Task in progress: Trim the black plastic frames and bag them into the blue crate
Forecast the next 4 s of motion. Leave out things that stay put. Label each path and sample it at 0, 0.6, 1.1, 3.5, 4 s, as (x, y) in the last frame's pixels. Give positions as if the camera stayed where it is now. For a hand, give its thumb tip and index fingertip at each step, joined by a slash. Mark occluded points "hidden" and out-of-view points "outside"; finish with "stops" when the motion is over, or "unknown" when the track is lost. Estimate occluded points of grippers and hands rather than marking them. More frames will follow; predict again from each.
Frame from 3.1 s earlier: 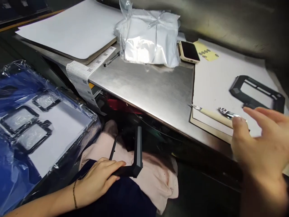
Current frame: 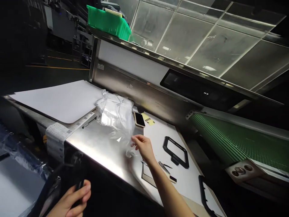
black plastic frame: (65, 187) (102, 176) (99, 172) outside outside
clear plastic bag: (126, 137) (124, 141) (127, 147) outside outside
left hand: (89, 184)/(89, 189) (111, 154)/(111, 156) (113, 150)/(113, 151) outside outside
right hand: (131, 137)/(131, 137) (122, 150)/(123, 149) (129, 140)/(129, 140) outside outside

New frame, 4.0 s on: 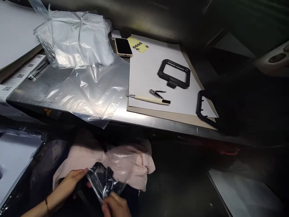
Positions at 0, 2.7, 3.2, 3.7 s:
black plastic frame: (174, 74) (174, 74) (177, 70) (110, 119)
right hand: (105, 201)/(103, 202) (120, 161)/(115, 158) (172, 75)/(175, 72) (105, 182)/(107, 141)

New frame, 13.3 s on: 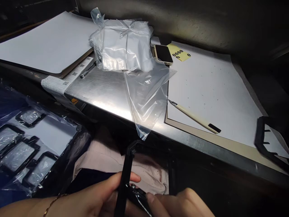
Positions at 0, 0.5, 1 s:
black plastic frame: (147, 178) (145, 180) (133, 159)
left hand: outside/(142, 177) outside/(137, 181) (128, 202)/(123, 177)

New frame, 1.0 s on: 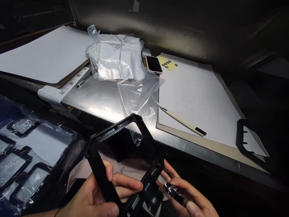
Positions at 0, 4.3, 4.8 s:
black plastic frame: (126, 164) (136, 181) (141, 183)
metal nail clipper: (174, 193) hidden (192, 119)
left hand: (120, 205)/(116, 182) (125, 203)/(138, 198) (118, 178)/(135, 165)

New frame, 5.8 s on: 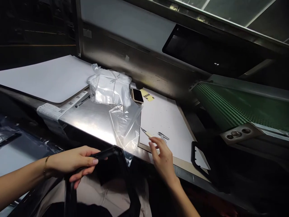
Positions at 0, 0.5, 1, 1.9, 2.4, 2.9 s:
black plastic frame: (103, 184) (114, 187) (113, 188) (111, 194) stops
cream-handled craft knife: (151, 139) (148, 153) (133, 178) (133, 183) (131, 178) (132, 179)
left hand: (103, 158)/(105, 164) (101, 169)/(111, 164) (100, 174)/(110, 165) (99, 178)/(107, 169) (99, 175)/(108, 165) (100, 176)/(110, 167)
right hand: (148, 143)/(146, 140) (147, 155)/(144, 152) (145, 186)/(134, 166) (149, 192)/(134, 177) (145, 185)/(131, 169) (149, 186)/(132, 172)

